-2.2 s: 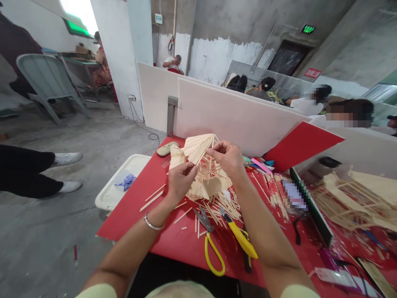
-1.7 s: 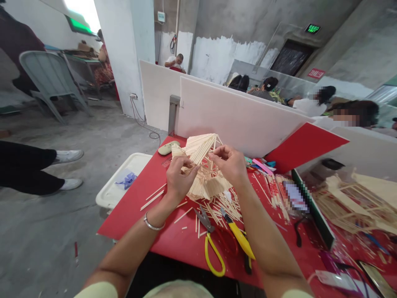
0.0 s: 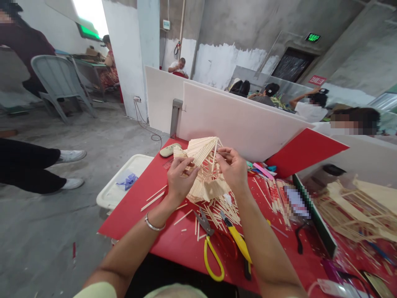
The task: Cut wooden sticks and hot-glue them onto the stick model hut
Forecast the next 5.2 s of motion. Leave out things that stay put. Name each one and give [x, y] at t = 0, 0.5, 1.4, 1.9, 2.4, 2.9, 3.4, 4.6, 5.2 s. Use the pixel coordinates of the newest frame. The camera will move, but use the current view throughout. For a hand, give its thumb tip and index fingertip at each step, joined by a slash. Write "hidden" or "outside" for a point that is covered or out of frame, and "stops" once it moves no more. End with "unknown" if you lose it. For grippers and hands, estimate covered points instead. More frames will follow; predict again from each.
right hand: [217, 155]/[218, 151] [226, 155]/[222, 152] [217, 193]/[215, 198] [219, 191]/[222, 173] [208, 187]/[220, 166] [209, 187]/[219, 166] unknown

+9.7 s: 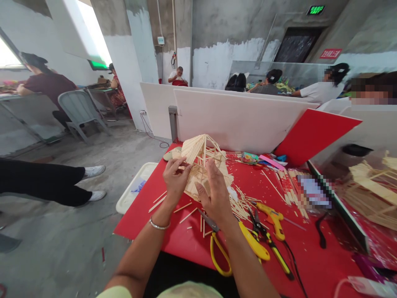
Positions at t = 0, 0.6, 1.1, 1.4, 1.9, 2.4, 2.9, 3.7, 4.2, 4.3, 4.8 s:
right hand: [198, 185]/[207, 162] [207, 180]/[206, 166] [206, 181]/[205, 167] [206, 182]/[204, 168] [205, 183]/[204, 169] stops

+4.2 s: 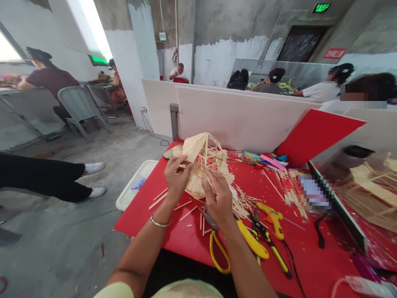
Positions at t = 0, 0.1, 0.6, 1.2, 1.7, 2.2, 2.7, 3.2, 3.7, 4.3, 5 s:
right hand: [206, 184]/[204, 169] [207, 183]/[204, 170] [207, 184]/[205, 170] [206, 184]/[204, 171] [206, 184]/[204, 171] [201, 186]/[200, 169] [208, 187]/[205, 173] [217, 186]/[215, 173] [223, 189]/[220, 178] [277, 218]/[278, 212] [197, 173]/[199, 155]

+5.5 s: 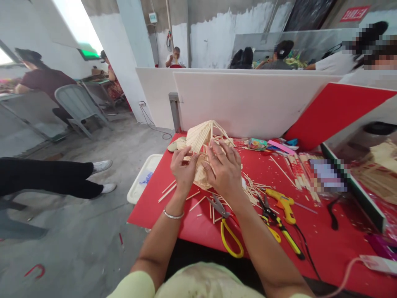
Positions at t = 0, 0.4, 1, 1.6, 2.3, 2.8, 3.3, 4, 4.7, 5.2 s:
right hand: [205, 163]/[205, 145] [211, 163]/[210, 146] [202, 161]/[202, 143] [199, 161]/[198, 144] [199, 161]/[196, 149] stops

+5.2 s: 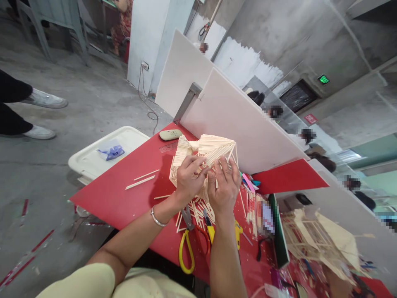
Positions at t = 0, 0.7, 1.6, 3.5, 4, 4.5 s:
thin wooden stick: [220, 156] [222, 156] [231, 159] stops
thin wooden stick: hidden hidden hidden [240, 180] [237, 174] [232, 166]
left hand: [206, 166]/[207, 159] [207, 167]/[208, 159] [214, 193]/[218, 186] [240, 194]/[232, 192] [236, 186]/[226, 186] [230, 177]/[220, 176]
right hand: [210, 174]/[214, 160] [210, 174]/[215, 160] [236, 202]/[240, 189] [236, 202]/[225, 196] [243, 167]/[234, 168] [236, 162]/[240, 152]

